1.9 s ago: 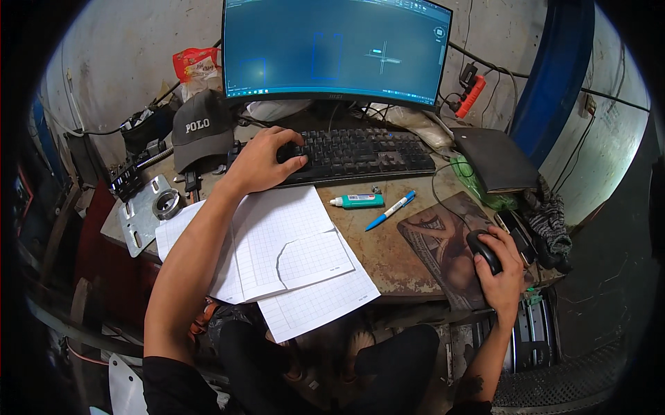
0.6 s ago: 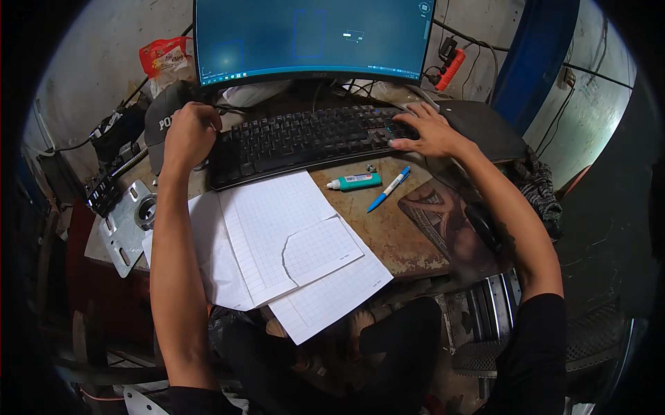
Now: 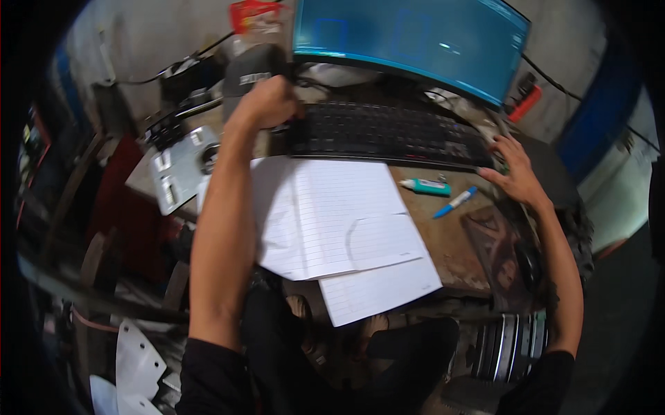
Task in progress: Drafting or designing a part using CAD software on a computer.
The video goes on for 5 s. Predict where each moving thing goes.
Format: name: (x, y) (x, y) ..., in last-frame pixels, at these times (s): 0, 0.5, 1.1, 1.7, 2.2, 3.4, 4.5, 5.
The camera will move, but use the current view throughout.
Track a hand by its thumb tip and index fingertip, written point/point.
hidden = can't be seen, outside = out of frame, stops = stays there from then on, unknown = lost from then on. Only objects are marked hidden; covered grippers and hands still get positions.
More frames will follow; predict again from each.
left hand: (286, 110)/(297, 113) (298, 100)/(299, 97) (344, 114)/(328, 90) (330, 108)/(318, 91) (320, 95)/(310, 82) (324, 99)/(314, 89) (319, 98)/(311, 89) (318, 97)/(309, 89)
right hand: (480, 174)/(490, 149) (467, 175)/(476, 149) (473, 179)/(487, 154) (510, 212)/(519, 193) (513, 267)/(524, 242) stops

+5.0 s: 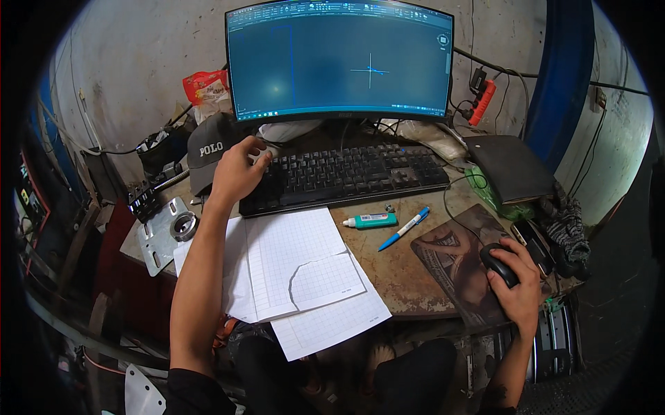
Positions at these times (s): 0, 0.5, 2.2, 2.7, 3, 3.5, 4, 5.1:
left hand: (268, 155)/(261, 149) (270, 155)/(263, 149) (321, 191)/(319, 179) (318, 182)/(313, 149) (315, 177)/(306, 148) (311, 174)/(304, 158) stops

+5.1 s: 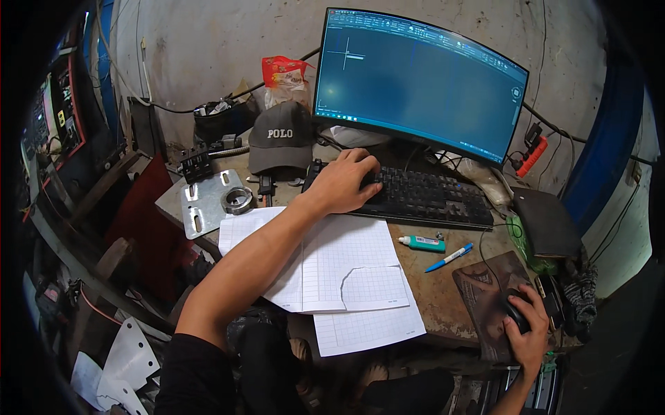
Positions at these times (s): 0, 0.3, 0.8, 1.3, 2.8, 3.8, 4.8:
left hand: (377, 188)/(373, 171) (376, 187)/(373, 170) (376, 187)/(373, 170) (372, 184)/(368, 168) (343, 175)/(349, 169) (356, 214)/(358, 187) (391, 200)/(391, 154)

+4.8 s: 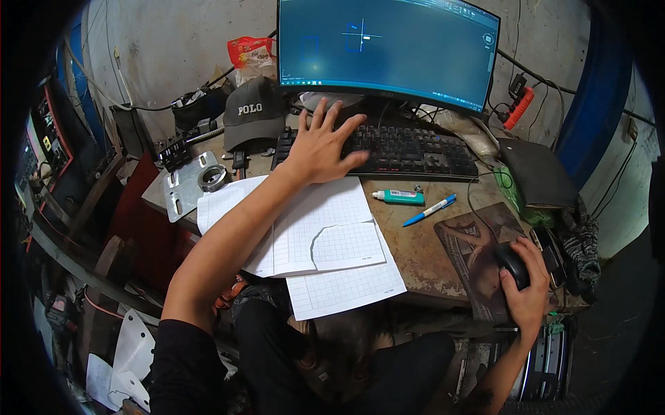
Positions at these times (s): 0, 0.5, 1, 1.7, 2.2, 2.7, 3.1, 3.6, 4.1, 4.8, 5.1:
left hand: (367, 158)/(362, 112) (371, 148)/(354, 113) (370, 152)/(353, 117) (369, 152)/(351, 120) (369, 153)/(352, 121) (368, 156)/(353, 124) (352, 139)/(331, 118) (333, 123)/(309, 111) (335, 124)/(311, 110) (345, 129)/(312, 102) (340, 129)/(310, 107)

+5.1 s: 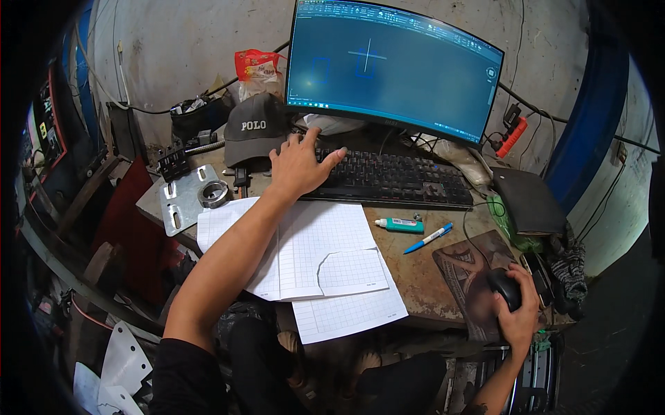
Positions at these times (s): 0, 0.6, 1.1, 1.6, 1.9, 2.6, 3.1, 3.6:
left hand: (342, 155)/(314, 129) (341, 157)/(319, 138) (340, 158)/(320, 139) (339, 159)/(319, 141) (339, 159)/(320, 140) (337, 160)/(320, 140) (342, 166)/(326, 142) (358, 195)/(357, 166)

